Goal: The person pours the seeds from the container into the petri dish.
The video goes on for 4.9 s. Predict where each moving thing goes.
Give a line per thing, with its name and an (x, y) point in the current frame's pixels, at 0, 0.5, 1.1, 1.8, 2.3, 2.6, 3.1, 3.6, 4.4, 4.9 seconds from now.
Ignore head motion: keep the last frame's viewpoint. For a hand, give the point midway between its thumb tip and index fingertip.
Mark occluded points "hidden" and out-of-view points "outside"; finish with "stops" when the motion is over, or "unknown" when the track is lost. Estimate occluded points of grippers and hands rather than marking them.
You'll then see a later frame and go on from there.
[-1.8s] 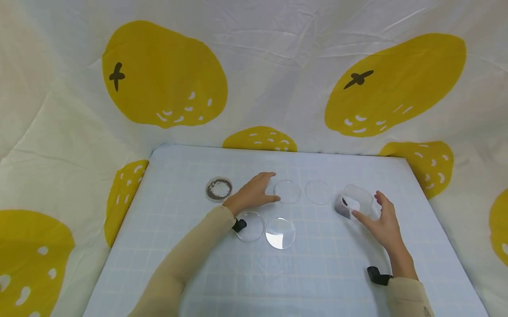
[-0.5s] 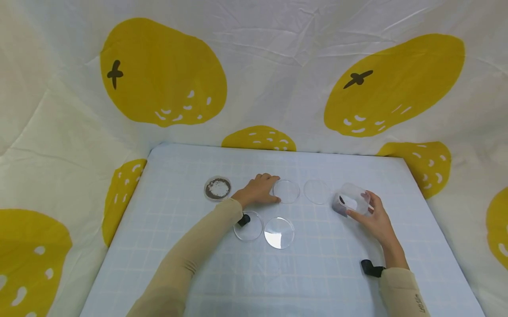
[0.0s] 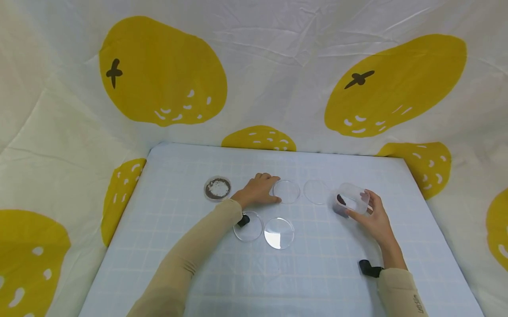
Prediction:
clear plastic seed container: (351, 201) (349, 198) (341, 192) (333, 187) (325, 185) (321, 183) (312, 182) (305, 181) stops
right hand: (360, 201) (356, 197) (346, 192) (336, 186) (328, 184) (325, 185) (315, 183) (309, 183) (305, 182) (304, 183)

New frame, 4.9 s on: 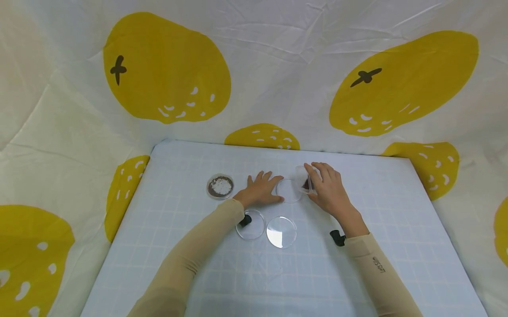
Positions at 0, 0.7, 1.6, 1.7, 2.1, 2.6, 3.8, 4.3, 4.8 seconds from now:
clear plastic seed container: (305, 180) (304, 180) (303, 179) (303, 179) (302, 179) hidden (308, 179) (312, 178) (315, 177)

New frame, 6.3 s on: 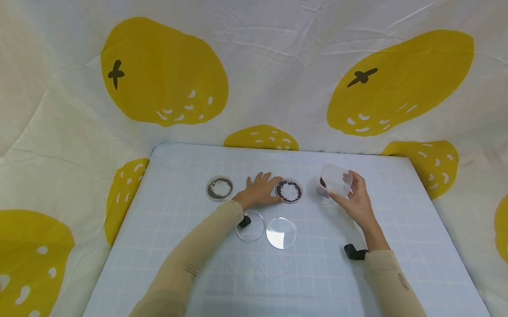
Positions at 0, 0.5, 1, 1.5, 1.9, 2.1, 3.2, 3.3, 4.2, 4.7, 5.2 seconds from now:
clear plastic seed container: (337, 181) (356, 188) (367, 194) (372, 196) stops
right hand: (342, 184) (362, 190) (375, 197) (383, 198) (385, 199) (385, 199) (378, 186) (371, 186) (329, 188) (328, 194) (327, 194)

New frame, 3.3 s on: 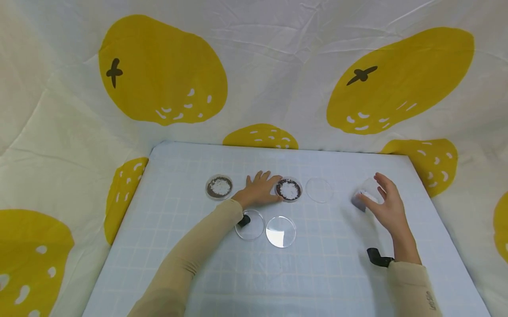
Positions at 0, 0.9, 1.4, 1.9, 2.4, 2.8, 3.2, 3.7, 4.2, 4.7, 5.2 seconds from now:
clear round petri dish lid: (319, 190) (319, 190) (319, 190) (320, 190) (319, 190) (317, 190) (316, 189) (316, 189) (315, 188) (311, 185) (308, 183)
right hand: (370, 185) (328, 186) (328, 192) (327, 193) (325, 193) (323, 192) (323, 190) (323, 190) (321, 188) (319, 185) (316, 184)

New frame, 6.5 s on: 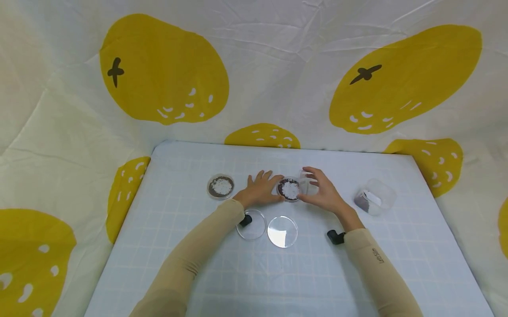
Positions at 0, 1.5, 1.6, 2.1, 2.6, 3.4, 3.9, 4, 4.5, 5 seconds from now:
right hand: (301, 183) (289, 186) (288, 185) (286, 185) (285, 186) (289, 185) (301, 184) (303, 184) (316, 187) (341, 190)

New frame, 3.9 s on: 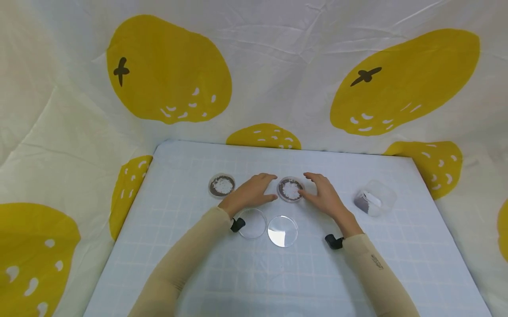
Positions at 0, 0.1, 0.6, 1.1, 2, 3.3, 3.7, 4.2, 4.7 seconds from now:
clear plastic seed container: (375, 198) (375, 198) (375, 198) (375, 198) (375, 198) (374, 198) (374, 196) (345, 199) (318, 203)
left hand: (276, 188) (276, 190) (266, 201) (251, 214) (244, 224) stops
right hand: (301, 183) (303, 184) (317, 187) (341, 190) (394, 200) (388, 201) (384, 198) (352, 201) (326, 204)

